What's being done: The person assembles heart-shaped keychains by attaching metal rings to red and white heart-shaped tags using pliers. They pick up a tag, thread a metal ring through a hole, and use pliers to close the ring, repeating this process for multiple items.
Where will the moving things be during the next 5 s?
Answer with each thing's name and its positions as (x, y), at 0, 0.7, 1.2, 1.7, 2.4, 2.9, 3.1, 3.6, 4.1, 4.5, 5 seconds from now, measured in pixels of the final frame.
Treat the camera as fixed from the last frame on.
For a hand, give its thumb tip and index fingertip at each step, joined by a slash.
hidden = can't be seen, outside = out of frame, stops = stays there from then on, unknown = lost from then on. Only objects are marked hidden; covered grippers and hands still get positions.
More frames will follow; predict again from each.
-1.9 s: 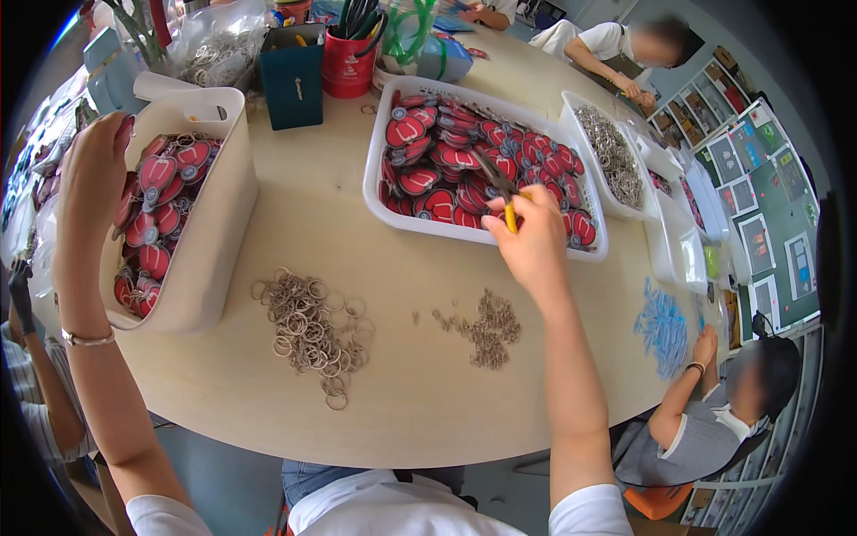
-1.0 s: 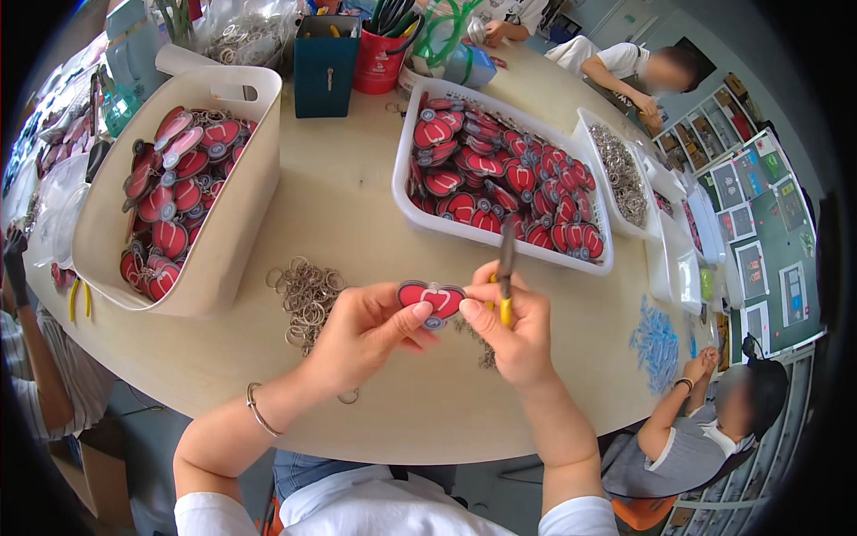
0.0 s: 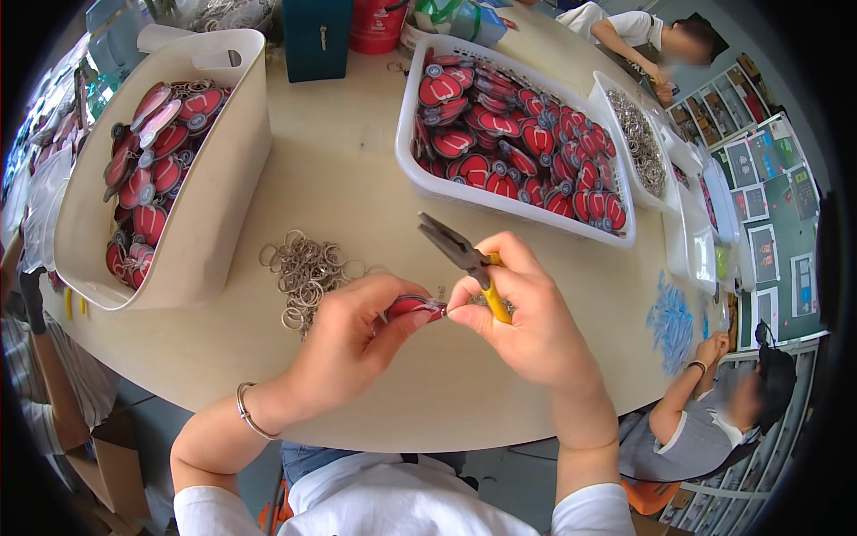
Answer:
yellow-handled pliers: (474, 263) (434, 274) (473, 285) (441, 268) (403, 239) (513, 235) (528, 236) (534, 219) (574, 246) (504, 354) (475, 370)
red heart tag: (414, 308) (418, 336) (413, 330) (370, 297) (344, 257) (388, 298) (399, 312) (408, 320) (403, 316) (392, 328) (391, 334)
metal key ring with chain: hidden hidden hidden hidden hidden (443, 295) (440, 305) (437, 296) (471, 313) hidden hidden
small metal jump ring: (446, 310) (434, 328) (429, 316) (393, 282) (363, 244) (404, 283) (415, 297) (422, 305) (420, 320) (418, 338) (418, 345)
left hand: (422, 317)/(425, 304) (418, 334)/(421, 321) (407, 330)/(416, 315) (375, 295)/(382, 282) (339, 264)/(347, 248) (379, 302)/(393, 287) (389, 311)/(403, 293) (392, 322)/(405, 301) (377, 325)/(398, 302) (365, 346)/(397, 312) (361, 343)/(398, 319)
right hand: (451, 317)/(464, 309) (442, 318)/(464, 304) (435, 323)/(450, 311) (412, 286)/(418, 278) (391, 289)/(406, 272) (439, 297)/(478, 284) (432, 312)/(481, 293) (424, 308)/(485, 284) (463, 319)/(505, 299) (475, 375)/(518, 367) (443, 382)/(472, 378)

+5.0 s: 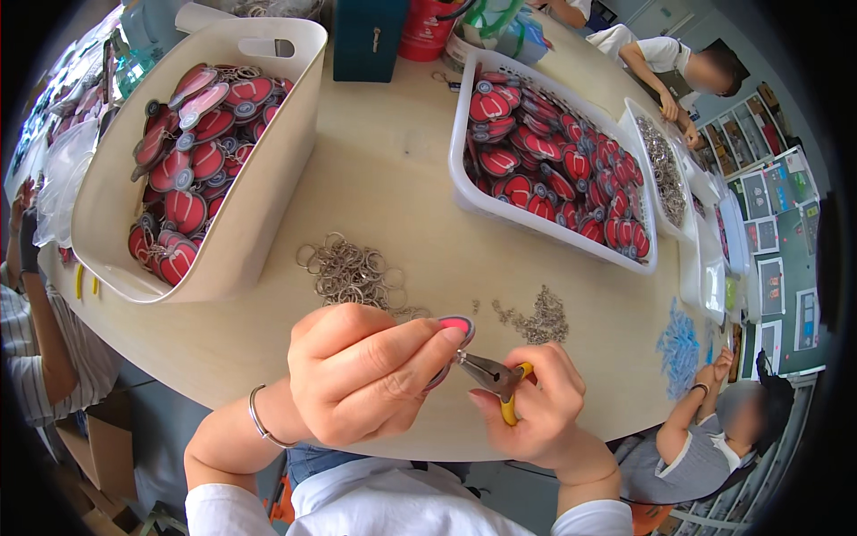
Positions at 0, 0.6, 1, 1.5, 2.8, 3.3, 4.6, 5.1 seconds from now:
yellow-handled pliers: (506, 383) (516, 389) (517, 402) (513, 410) (559, 178) (614, 215) (529, 285) (527, 284)
red heart tag: (442, 346) (442, 360) (444, 364) (440, 362) (420, 348) (180, 83) (168, 108) (168, 108)
red heart tag: hidden hidden hidden hidden hidden (560, 250) (450, 304) (453, 306)
small metal jump ring: (459, 356) (460, 380) (457, 393) (452, 398) hidden hidden hidden hidden
left hand: (407, 353)/(455, 333) (410, 369)/(462, 361) (405, 370)/(464, 371) (408, 362)/(463, 375) (400, 366)/(440, 378) (164, 68)/(160, 53) (451, 290)/(459, 290) (457, 294)/(462, 293)
right hand: (475, 393)/(504, 391) (488, 404)/(524, 401) (485, 422)/(520, 412) (490, 420)/(522, 421) (552, 187)/(567, 181) (580, 235)/(573, 243) (520, 315)/(527, 307) (515, 317)/(522, 310)

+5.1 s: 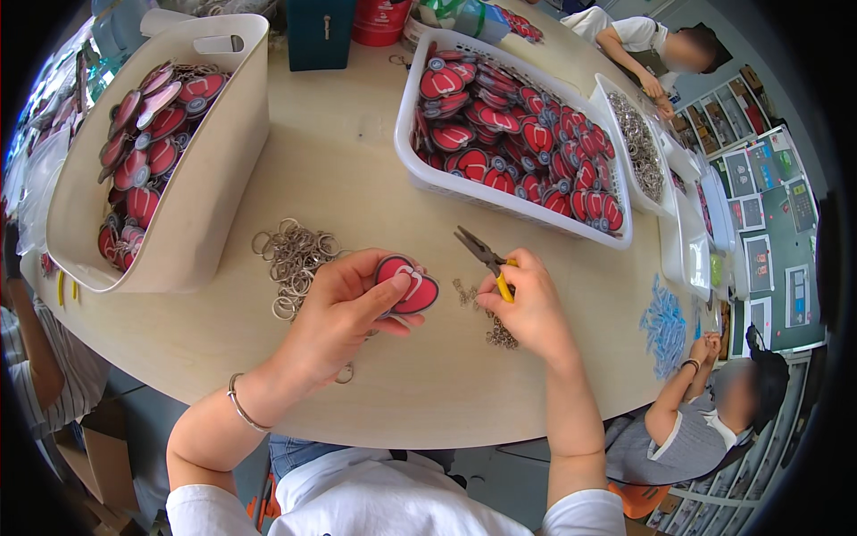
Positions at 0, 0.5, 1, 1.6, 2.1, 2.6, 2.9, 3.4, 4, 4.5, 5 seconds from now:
yellow-handled pliers: (493, 263) (494, 250) (494, 268) (498, 251) (460, 268) (438, 287) (453, 269) (469, 253) (390, 253) (429, 253) (514, 257)
red heart tag: (406, 285) (407, 289) (408, 287) (407, 294) (410, 308) (417, 319) (419, 328) (394, 296) (309, 235) (350, 254) (414, 334)
metal key ring with chain: hidden hidden hidden hidden hidden hidden hidden hidden hidden (407, 295) (443, 342)
small metal jump ring: hidden hidden hidden hidden (439, 311) (436, 321) (439, 325) (415, 289) (337, 220) (371, 244) (391, 271)
left hand: (407, 272)/(417, 272) (414, 279)/(420, 276) (414, 279)/(421, 275) (422, 301)/(421, 287) (424, 324)/(421, 303) (424, 331)/(422, 319) (425, 330)/(423, 319) (399, 300)/(399, 288) (320, 234)/(321, 223) (351, 262)/(355, 248) (387, 327)/(414, 309)
right hand: (482, 297)/(489, 290) (482, 284)/(492, 278) (487, 288)/(495, 282) (469, 286)/(480, 279) (444, 312)/(457, 304) (448, 324)/(480, 310) (444, 321)/(461, 303) (425, 287)/(437, 284) (380, 291)/(389, 280) (408, 298)/(419, 285) (452, 345)/(479, 318)

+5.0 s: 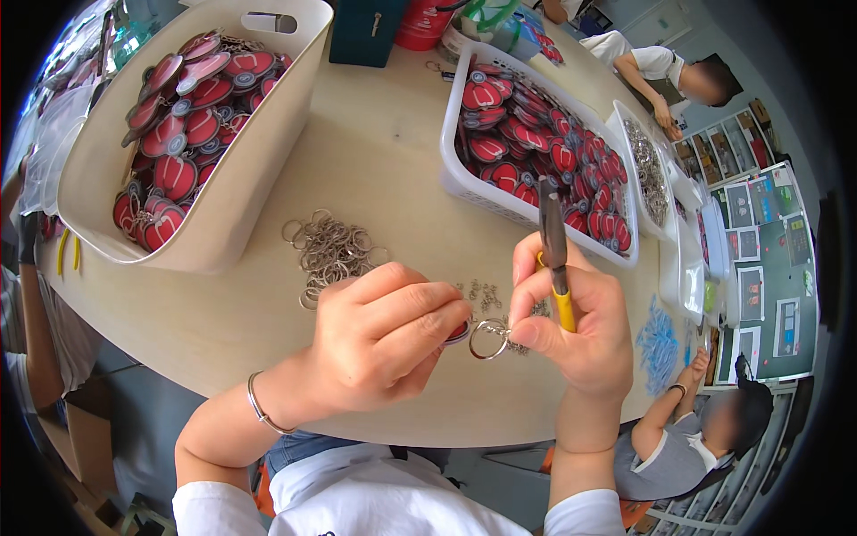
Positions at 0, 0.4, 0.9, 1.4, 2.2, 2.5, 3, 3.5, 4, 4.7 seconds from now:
yellow-handled pliers: (557, 265) (556, 260) (540, 258) (551, 257) (531, 353) (522, 358) (515, 373) (512, 383) (517, 386) (520, 393)
red heart tag: (454, 331) (459, 335) (465, 339) (461, 343) (439, 352) (431, 355) (416, 361) (408, 368) (411, 371) (405, 365)
small metal jump ring: (438, 270) (452, 292) (469, 320) (474, 326) (465, 349) (461, 352) (452, 365) (448, 379) (450, 387) hidden
left hand: (424, 324)/(459, 307) (417, 331)/(460, 306) (436, 335)/(459, 318) (443, 331)/(460, 316) (410, 340)/(456, 328) (407, 341)/(455, 330) (406, 355)/(444, 342) (418, 356)/(445, 355) (415, 371)/(449, 367) (412, 359)/(445, 370)
right hand: (499, 341)/(519, 319) (497, 346)/(512, 318) (481, 340)/(491, 324) (493, 340)/(500, 324) (501, 381)/(543, 364) (498, 382)/(539, 369) (495, 389)/(533, 384) (518, 389)/(539, 388) (512, 397)/(542, 390) (530, 403)/(555, 400)

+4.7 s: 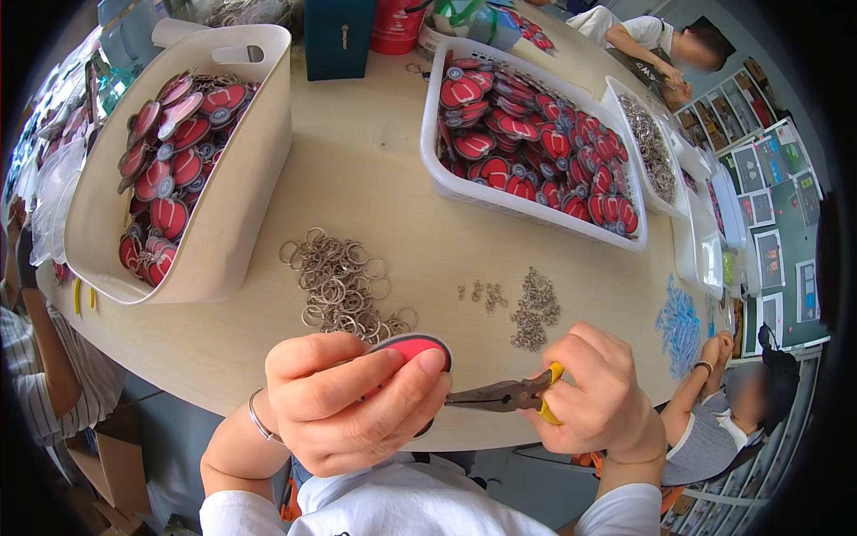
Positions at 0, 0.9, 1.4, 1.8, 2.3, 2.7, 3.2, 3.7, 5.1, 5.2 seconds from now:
yellow-handled pliers: (526, 394) (531, 148) (608, 154) (561, 297) (508, 284) (528, 271) (525, 271) (516, 285) (497, 299) (479, 289)
red heart tag: (411, 373) (127, 161) (136, 143) (141, 216) stops
red heart tag: hidden hidden (544, 167) (472, 283) (423, 292) (424, 297) (429, 301) (448, 323) (435, 323) (421, 308)
small metal jump ring: hidden hidden hidden hidden hidden hidden hidden (479, 328) (448, 310) (433, 292)
left hand: (406, 369)/(436, 380) (130, 80)/(134, 63) (148, 77)/(143, 82) (462, 246)/(485, 286) (428, 277)/(436, 272) (433, 283)/(437, 279) (438, 288)/(444, 286) (463, 331)/(466, 319) (424, 322)/(438, 305) (413, 311)/(425, 294)
right hand: (539, 403)/(563, 400) (510, 192)/(530, 173) (558, 167)/(569, 166) (499, 297)/(511, 279) (497, 314)/(508, 307) (514, 300)/(522, 294) (503, 304)/(511, 297) (480, 330)/(485, 323) (463, 316)/(470, 308) (451, 306)/(458, 298)

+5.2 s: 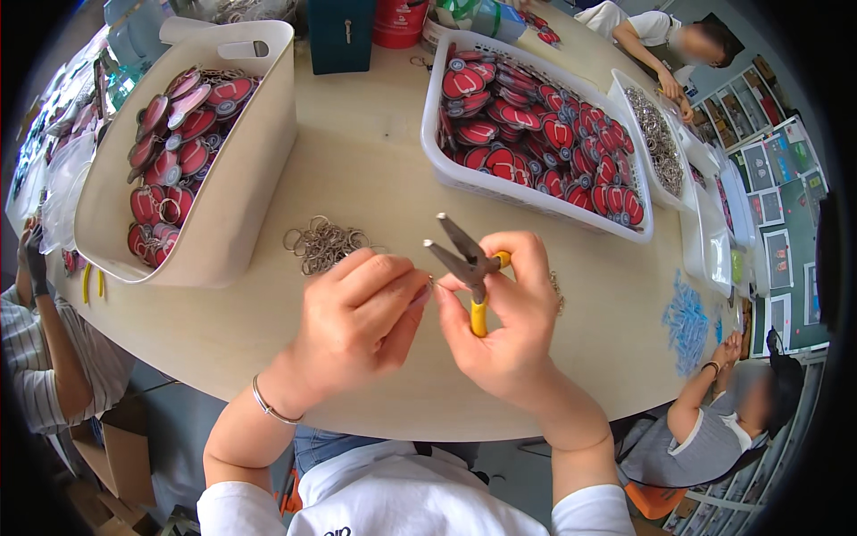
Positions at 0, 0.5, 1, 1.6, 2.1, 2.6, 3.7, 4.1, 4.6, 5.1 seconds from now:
yellow-handled pliers: (477, 275) (473, 240) (468, 251) (523, 251) (519, 251) (524, 268) (532, 261) (511, 346) (507, 361) (504, 375)
red heart tag: (419, 293) (373, 257) (381, 259) (436, 318) (441, 324) (431, 328) (434, 336) (421, 339) (417, 348) (409, 356)
metal key ring with chain: hidden hidden (451, 298) (488, 318) (482, 320) (485, 336) (489, 336) hidden hidden hidden
small metal jump ring: (431, 277) (389, 246) (398, 247) (454, 307) (454, 309) (446, 308) (448, 317) (439, 335) (444, 354) (438, 370)
left hand: (412, 297)/(423, 279) (369, 267)/(373, 248) (383, 265)/(388, 251) (432, 320)/(437, 307) (425, 328)/(436, 307) (413, 322)/(431, 298) (409, 328)/(427, 303) (392, 342)/(422, 314) (391, 348)/(424, 328) (390, 349)/(419, 338)
right hand: (450, 292)/(456, 283) (416, 284)/(428, 268) (447, 301)/(456, 288) (473, 315)/(484, 302) (468, 314)/(478, 304) (471, 332)/(484, 320) (473, 330)/(485, 316) (473, 383)/(522, 363) (475, 392)/(522, 379) (474, 393)/(525, 391)

